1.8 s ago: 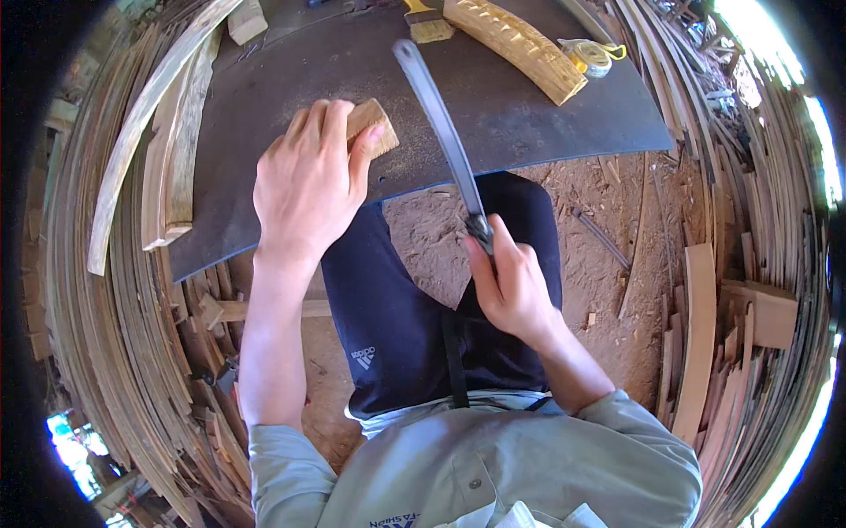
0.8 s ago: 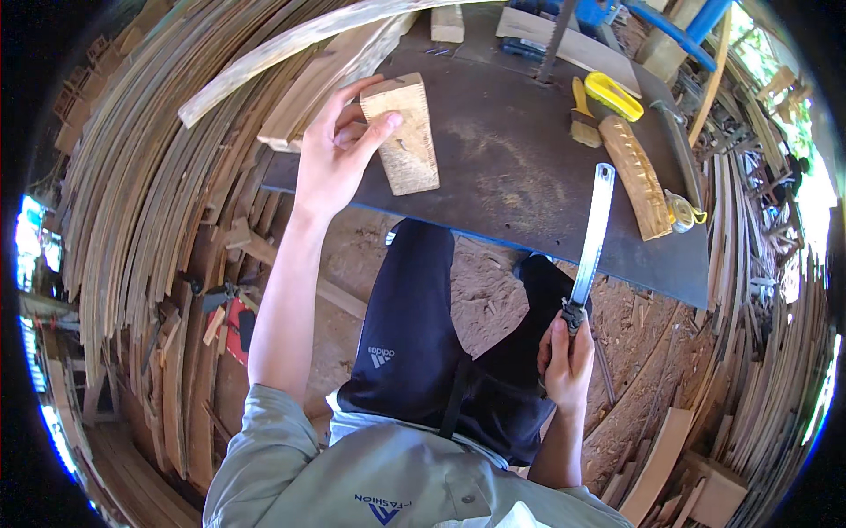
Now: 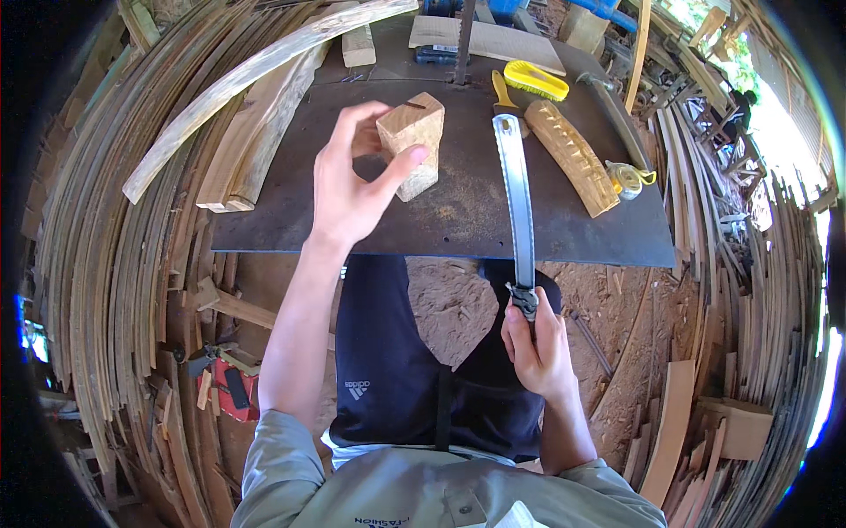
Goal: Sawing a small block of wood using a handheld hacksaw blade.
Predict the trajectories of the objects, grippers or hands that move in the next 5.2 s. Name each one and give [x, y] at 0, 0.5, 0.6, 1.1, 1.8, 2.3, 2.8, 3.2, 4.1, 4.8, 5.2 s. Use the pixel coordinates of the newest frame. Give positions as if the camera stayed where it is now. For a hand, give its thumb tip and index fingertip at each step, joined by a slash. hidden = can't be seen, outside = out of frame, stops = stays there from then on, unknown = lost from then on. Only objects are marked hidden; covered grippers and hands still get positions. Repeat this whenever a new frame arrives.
small wooden block: [412, 143] [413, 151] [413, 152] [423, 132] [425, 135] [421, 140] [418, 147] [412, 148] [426, 132] stops
handheld hacksaw blade: [520, 209] [464, 150] [433, 134] [387, 103] [396, 116] [391, 117] [427, 192] [475, 220] [390, 95] stops
left hand: [401, 145]/[385, 110] [381, 73]/[441, 112] [387, 78]/[440, 110] [399, 94]/[444, 113] [391, 94]/[446, 110] [395, 99]/[442, 113] [387, 92]/[440, 109] [392, 95]/[441, 111] stops
right hand: [506, 314]/[512, 307] [469, 268]/[487, 261] [452, 240]/[471, 234] [407, 189]/[433, 186] [406, 192]/[428, 189] [408, 200]/[427, 192] [450, 296]/[465, 285] [483, 323]/[497, 313] [414, 186]/[436, 182] stops

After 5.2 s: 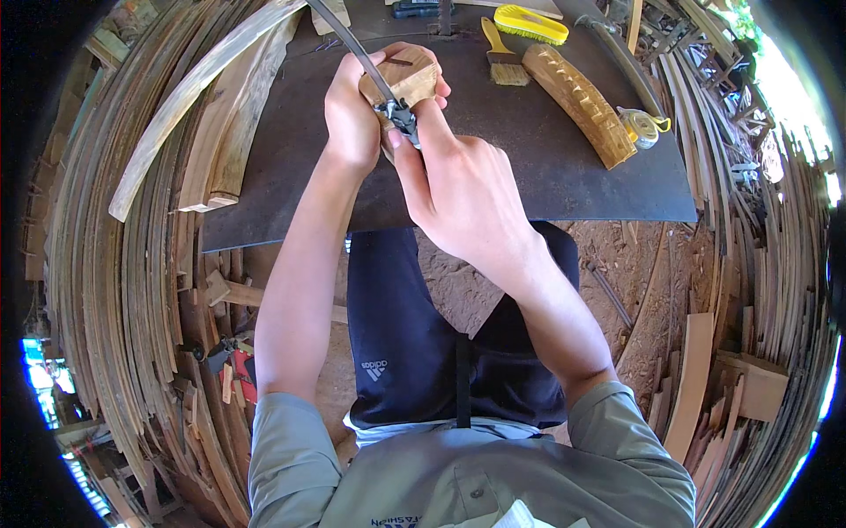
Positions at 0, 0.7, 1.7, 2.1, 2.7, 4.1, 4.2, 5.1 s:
small wooden block: [410, 84] [413, 86] [412, 97] [431, 86] [458, 93] [428, 99] [428, 99] [415, 103]
handheld hacksaw blade: [360, 53] [364, 54] [354, 34] [368, 30] [402, 20] [383, 29] [382, 30] [380, 58]
left hand: [370, 53]/[427, 64] [372, 51]/[432, 61] [370, 54]/[429, 74] [384, 55]/[443, 67] [424, 54]/[464, 68] [395, 54]/[453, 69] [395, 54]/[452, 69] [373, 56]/[433, 67]
right hand: [396, 146]/[425, 137] [402, 149]/[431, 143] [403, 145]/[410, 131] [419, 148]/[438, 125] [435, 131]/[447, 118] [431, 140]/[444, 134] [427, 141]/[440, 144] [423, 176]/[445, 165]

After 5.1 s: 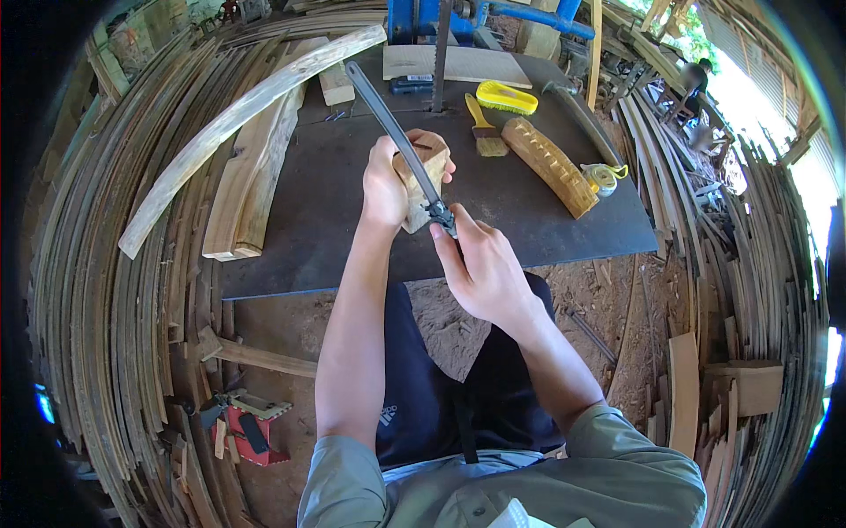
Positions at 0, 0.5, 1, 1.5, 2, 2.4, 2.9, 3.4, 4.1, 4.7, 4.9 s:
handheld hacksaw blade: [399, 137] [419, 178] [406, 150] [395, 146] [396, 147] [441, 183] [381, 123] [402, 132] [485, 198] [409, 157] [392, 132]
left hand: [390, 134]/[436, 144] [379, 127]/[425, 134] [388, 131]/[433, 141] [392, 132]/[435, 144] [373, 123]/[421, 133] [378, 122]/[421, 135] [395, 131]/[437, 145] [400, 129]/[443, 145] [387, 121]/[430, 137] [392, 129]/[436, 147] [395, 128]/[440, 145]
right hand: [434, 235]/[450, 226] [449, 265]/[467, 263] [441, 245]/[456, 245] [432, 235]/[448, 231] [431, 241]/[445, 241] [470, 274]/[481, 267] [422, 217]/[435, 205] [433, 235]/[446, 226] [500, 297]/[505, 291] [445, 250]/[461, 247] [432, 229]/[442, 223]

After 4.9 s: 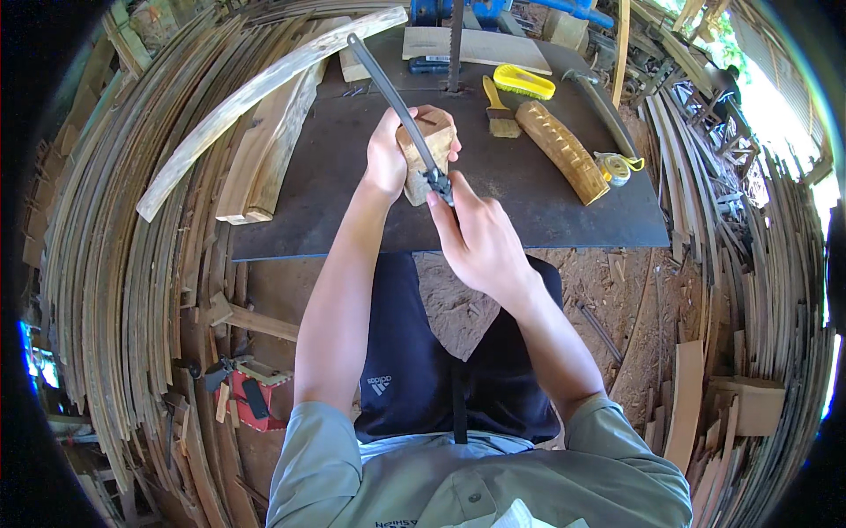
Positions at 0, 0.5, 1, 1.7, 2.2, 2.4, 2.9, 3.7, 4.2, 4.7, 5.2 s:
handheld hacksaw blade: [399, 108] [394, 95] [396, 99] [474, 207] [404, 108] [404, 98] [397, 99] [398, 97] [410, 90] [429, 139] [415, 105]
right hand: [433, 202]/[445, 197] [425, 187]/[440, 179] [424, 190]/[441, 185] [488, 300]/[498, 285] [439, 202]/[451, 198] [434, 192]/[448, 185] [431, 192]/[446, 179] [432, 194]/[446, 165] [431, 193]/[438, 181] [452, 228]/[463, 220] [439, 208]/[447, 199]

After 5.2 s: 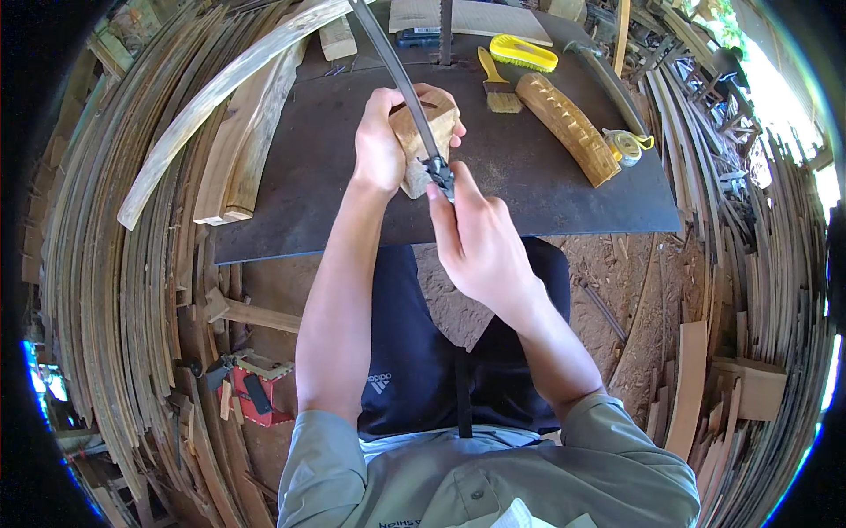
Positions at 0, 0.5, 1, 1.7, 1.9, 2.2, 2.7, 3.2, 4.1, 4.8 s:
small wooden block: [422, 135] [424, 135] [426, 127] [423, 140] [416, 139] [363, 160] [418, 175] [444, 199] stops
handheld hacksaw blade: [402, 79] [404, 87] [401, 74] [500, 93] [565, 148] [612, 212] [581, 205] [526, 187] [428, 179] [434, 178]
left hand: [394, 87]/[447, 104] [393, 85]/[450, 98] [397, 92]/[453, 106] [394, 86]/[449, 102] [370, 76]/[435, 97] [320, 157]/[317, 123] [385, 189]/[377, 141] [409, 215]/[413, 155] [452, 266]/[432, 195] [444, 266]/[435, 202]
right hand: [434, 196]/[443, 184] [437, 199]/[447, 187] [432, 185]/[442, 172] [493, 213]/[494, 216] [545, 249]/[538, 255] [579, 286]/[570, 296] [562, 287]/[557, 295] [583, 253]/[593, 241] [496, 230]/[511, 212] [505, 221]/[515, 202]

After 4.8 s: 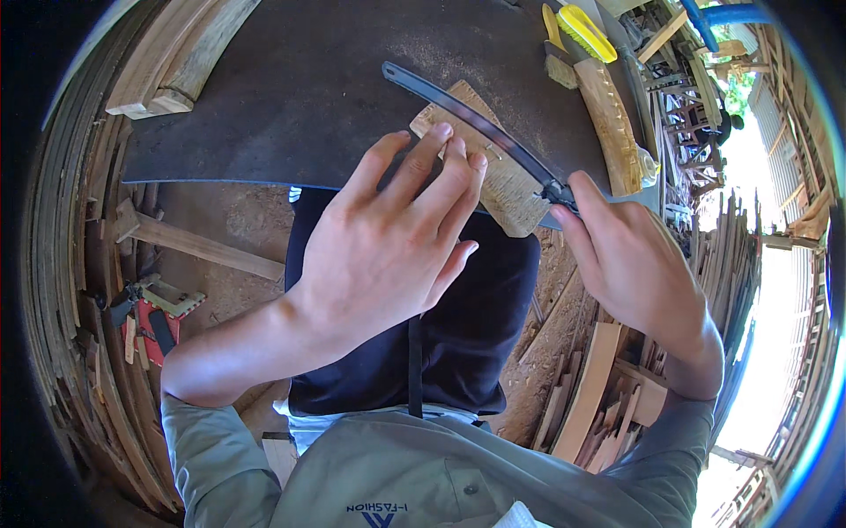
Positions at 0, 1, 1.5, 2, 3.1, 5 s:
small wooden block: [489, 161] [496, 168] [491, 162] [487, 156] [530, 169] [533, 173]
handheld hacksaw blade: [478, 124] [489, 134] [589, 154] [552, 184] [561, 141] [533, 112]
left hand: [456, 240]/[481, 158] [432, 215]/[464, 163] [440, 210]/[477, 158] [487, 194]/[440, 88] [529, 216]/[515, 145] [526, 234]/[521, 149]
right hand: [558, 214]/[573, 195] [553, 232]/[559, 202] [613, 269]/[626, 253] [540, 292]/[543, 290] [580, 241]/[590, 237] [561, 192]/[579, 198]

